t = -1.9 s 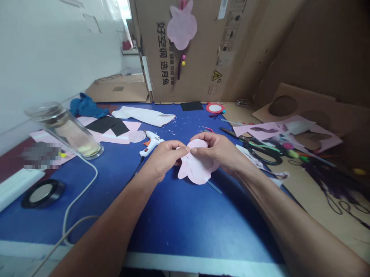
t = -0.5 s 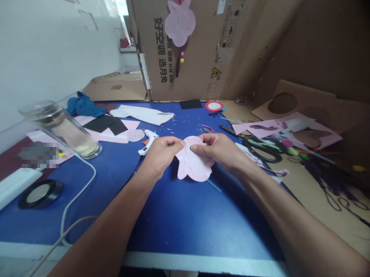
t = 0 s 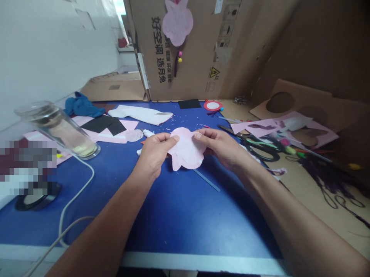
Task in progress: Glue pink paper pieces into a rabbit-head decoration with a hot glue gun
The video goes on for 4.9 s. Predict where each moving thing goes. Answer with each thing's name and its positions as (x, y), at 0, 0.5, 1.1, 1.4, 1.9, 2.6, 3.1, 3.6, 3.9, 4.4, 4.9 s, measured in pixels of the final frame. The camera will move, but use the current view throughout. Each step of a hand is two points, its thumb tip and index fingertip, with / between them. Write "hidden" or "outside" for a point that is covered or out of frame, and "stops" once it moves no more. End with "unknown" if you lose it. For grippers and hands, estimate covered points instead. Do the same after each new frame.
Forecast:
pink paper rabbit-head cutout: (186, 149) (183, 143) (186, 144) (187, 145) (188, 146) (190, 146) (191, 148) (183, 163) (179, 172) (165, 185) (69, 153)
white hot glue gun: (149, 136) (149, 136) (149, 136) (149, 136) (149, 136) (149, 136) (149, 136) (149, 136) (149, 136) (149, 136) (144, 142)
left hand: (185, 136)/(177, 143) (179, 131)/(174, 138) (183, 132)/(177, 139) (184, 133)/(178, 141) (185, 135)/(180, 140) (185, 131)/(179, 141) (181, 131)/(177, 140) (231, 182)/(239, 179) (240, 247)/(234, 247) (155, 172)/(159, 177) (52, 147)/(61, 143)
right hand: (191, 137)/(192, 140) (191, 141)/(193, 133) (195, 134)/(197, 129) (196, 134)/(199, 128) (196, 133)/(198, 128) (192, 137)/(195, 130) (192, 137)/(195, 130) unknown

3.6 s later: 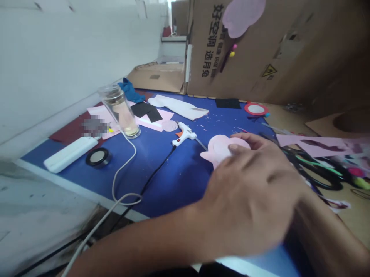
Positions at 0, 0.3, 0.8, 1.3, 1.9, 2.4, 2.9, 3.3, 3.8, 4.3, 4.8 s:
pink paper rabbit-head cutout: (220, 161) (213, 168) (206, 177) (133, 129) (137, 137) (137, 137) (188, 155) (208, 146) (207, 152) (205, 155) (205, 155)
white hot glue gun: (186, 134) (186, 134) (186, 134) (182, 133) (188, 145) (201, 137) (234, 134) (252, 121) (249, 140) (244, 144) (243, 142)
left hand: (285, 194)/(295, 193) (281, 258)/(274, 255) (198, 162)/(198, 168) (126, 122)/(128, 120) (131, 129)/(132, 131) (131, 130)/(133, 131) (181, 149)/(182, 152) (202, 137)/(201, 137) (204, 135)/(198, 143) stops

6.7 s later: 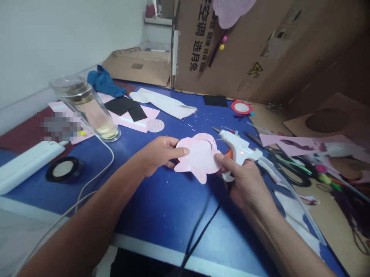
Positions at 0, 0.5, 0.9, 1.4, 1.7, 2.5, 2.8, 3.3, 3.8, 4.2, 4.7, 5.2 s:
pink paper rabbit-head cutout: (198, 156) (198, 156) (199, 156) (199, 162) (198, 178) (203, 165) (201, 165) (199, 166) (201, 166) (192, 167) (188, 168) (187, 170)
white hot glue gun: (238, 149) (240, 149) (240, 148) (245, 146) (237, 149) (238, 149) (237, 150) (234, 150) (237, 150) (246, 148) (214, 158) (217, 155)
left hand: (195, 154)/(189, 155) (196, 158)/(191, 160) (200, 156)/(191, 158) (195, 161)/(188, 164) (193, 175)/(191, 176) (194, 159)/(190, 161) (196, 156)/(190, 158) (196, 153)/(188, 155) (195, 156)/(186, 160) (189, 157)/(179, 162) (180, 155)/(176, 162) (171, 168)/(177, 168)
right hand: (214, 153)/(225, 163) (215, 154)/(226, 163) (215, 154)/(226, 165) (221, 148)/(228, 158) (213, 155)/(218, 158) (215, 155)/(226, 160) (214, 156)/(225, 161) (211, 157)/(222, 163) (213, 156)/(224, 161) (223, 150)/(226, 154) (203, 160)/(195, 159) (207, 156)/(202, 155)

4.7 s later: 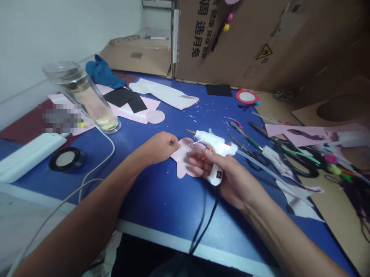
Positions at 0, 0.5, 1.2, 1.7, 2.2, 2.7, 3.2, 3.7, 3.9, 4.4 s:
white hot glue gun: (215, 147) (218, 143) (205, 134) (204, 135) (203, 135) (212, 143) (207, 155) (200, 157) stops
left hand: (181, 146)/(176, 153) (171, 158)/(177, 159) (170, 158)/(176, 157) (172, 156)/(177, 158) stops
right hand: (203, 149)/(196, 148) (207, 144)/(202, 145) (195, 133)/(195, 135) (194, 133)/(195, 136) (193, 134)/(195, 137) (199, 142)/(193, 153) (195, 160)/(206, 179) (191, 162)/(204, 181) stops

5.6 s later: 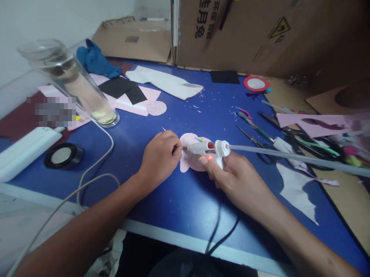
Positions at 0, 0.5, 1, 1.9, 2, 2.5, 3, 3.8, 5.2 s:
white hot glue gun: (211, 150) (230, 149) (231, 147) (231, 147) (232, 147) (232, 147) (232, 147) (236, 145) (251, 139)
left hand: (175, 147)/(179, 153) (175, 148)/(180, 153) (175, 148)/(181, 155) (178, 149)/(183, 151) (178, 149)/(183, 149) (179, 150)/(184, 152) (178, 150)/(184, 150) (169, 155)/(183, 162) (171, 150)/(186, 145)
right hand: (200, 156)/(207, 174) (214, 150)/(219, 177) (215, 150)/(220, 176) (217, 149)/(220, 175) (217, 149)/(221, 175) (217, 149)/(221, 175) (218, 149)/(221, 174) (220, 145)/(225, 172) (233, 138)/(232, 164)

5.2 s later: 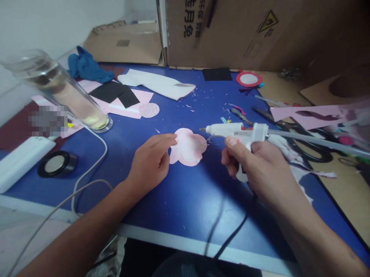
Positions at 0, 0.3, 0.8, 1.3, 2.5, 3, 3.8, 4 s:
white hot glue gun: (240, 136) (241, 135) (244, 133) (237, 136) (138, 138) (138, 140) (137, 138) (137, 142)
left hand: (164, 152)/(179, 146) (172, 149)/(179, 141) (172, 148)/(176, 146) (182, 155)/(184, 154) (128, 165)/(133, 160) (118, 154)/(126, 152) (118, 150)/(124, 147) (116, 152)/(126, 140)
right hand: (223, 136)/(225, 163) (222, 135)/(223, 160) (228, 129)/(220, 153) (226, 130)/(213, 149) (214, 146)/(213, 130) (198, 140)/(198, 129) (201, 144)/(199, 143) (202, 144)/(200, 144)

